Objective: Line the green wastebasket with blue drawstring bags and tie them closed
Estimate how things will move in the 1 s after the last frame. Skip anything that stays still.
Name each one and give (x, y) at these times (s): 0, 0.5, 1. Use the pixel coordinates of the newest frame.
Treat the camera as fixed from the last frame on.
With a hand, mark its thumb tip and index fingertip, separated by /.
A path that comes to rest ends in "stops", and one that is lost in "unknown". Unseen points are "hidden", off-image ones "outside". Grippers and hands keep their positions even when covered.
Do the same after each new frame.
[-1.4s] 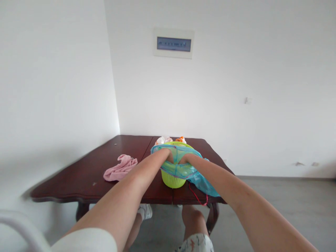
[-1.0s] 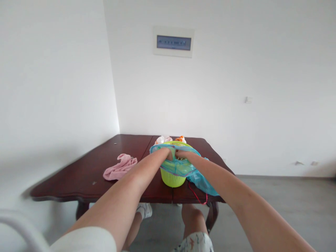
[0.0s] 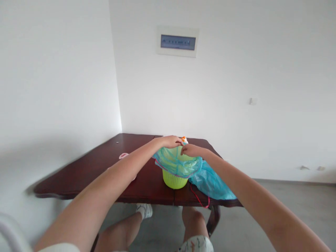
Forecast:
left hand: (179, 147)/(182, 148) (174, 148)/(177, 143) (178, 145)/(178, 144)
right hand: (182, 154)/(180, 154) (192, 150)/(189, 146) (193, 147)/(191, 146)

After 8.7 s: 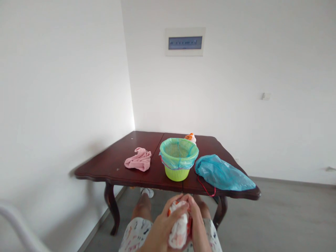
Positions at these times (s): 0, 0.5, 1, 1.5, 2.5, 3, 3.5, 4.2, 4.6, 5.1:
blue drawstring bag: (178, 153) (178, 153) (178, 153) (179, 153) (180, 142) (178, 148) (179, 155) (178, 144) (179, 141) (176, 143)
crumpled white and red wrapper: (179, 224) (171, 136) (179, 153) (179, 153) hidden hidden hidden hidden hidden hidden
left hand: (187, 241)/(187, 204) (175, 147)/(168, 127) (164, 167)/(166, 163) (169, 161)/(170, 162) (169, 121)/(169, 121) (169, 138)/(163, 140) (164, 145)/(169, 147) (169, 114)/(169, 117) (179, 110)/(178, 105) (192, 116)/(182, 110)
right hand: (191, 200)/(182, 195) (176, 219)/(175, 203) (190, 191)/(189, 184) (191, 165)/(190, 167) (198, 125)/(195, 124) (191, 156)/(201, 155) (188, 152)/(192, 153) (195, 122)/(193, 124) (186, 116)/(187, 105) (187, 104)/(185, 99)

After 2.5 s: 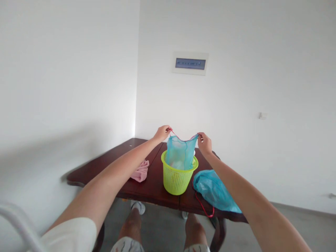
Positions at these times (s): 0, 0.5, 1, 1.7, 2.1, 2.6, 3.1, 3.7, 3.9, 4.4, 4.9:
blue drawstring bag: (181, 153) (180, 160) (180, 167) (179, 156) (180, 153) (178, 154) (179, 156) (178, 156) (180, 156) (181, 159) (179, 159)
left hand: (171, 131)/(171, 132) (171, 149)/(165, 150) (166, 155)/(171, 158) (173, 126)/(173, 128) (182, 122)/(182, 118) (194, 129)/(185, 122) (190, 145)/(188, 135) (186, 117)/(188, 121) (187, 125)/(182, 125) (190, 135)/(188, 141) unknown
right hand: (199, 138)/(196, 137) (191, 169)/(202, 169) (188, 165)/(192, 166) (197, 135)/(194, 137) (189, 128)/(190, 118) (191, 118)/(188, 113) (188, 118)/(190, 112) (177, 128)/(178, 132) (181, 121)/(181, 128) (189, 119)/(187, 127) (188, 122)/(186, 124)

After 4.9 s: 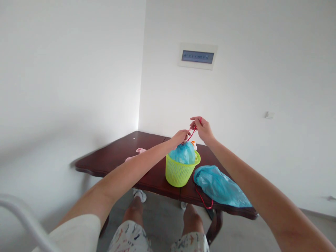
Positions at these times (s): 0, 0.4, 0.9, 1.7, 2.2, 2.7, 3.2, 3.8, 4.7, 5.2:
right hand: (193, 118)/(191, 120) (181, 123)/(181, 128) (186, 128)/(191, 129) (195, 129)/(192, 135) (187, 130)/(186, 134) (195, 130)/(191, 135) (183, 141)/(185, 146) (193, 131)/(191, 138) (190, 147)/(192, 142) (183, 151)/(186, 150)

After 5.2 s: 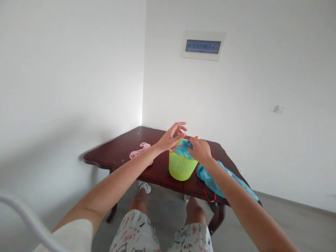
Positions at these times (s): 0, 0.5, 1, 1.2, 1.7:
blue drawstring bag: (183, 149) (211, 106) (209, 149) (210, 146) (214, 153)
left hand: (186, 135)/(187, 125) (179, 152)/(177, 145) (162, 160)/(163, 157) (166, 168)/(167, 165) (166, 171)/(167, 166)
right hand: (187, 146)/(189, 146) (214, 106)/(219, 95) (208, 146)/(208, 139) (208, 144)/(209, 138) (215, 173)/(220, 162)

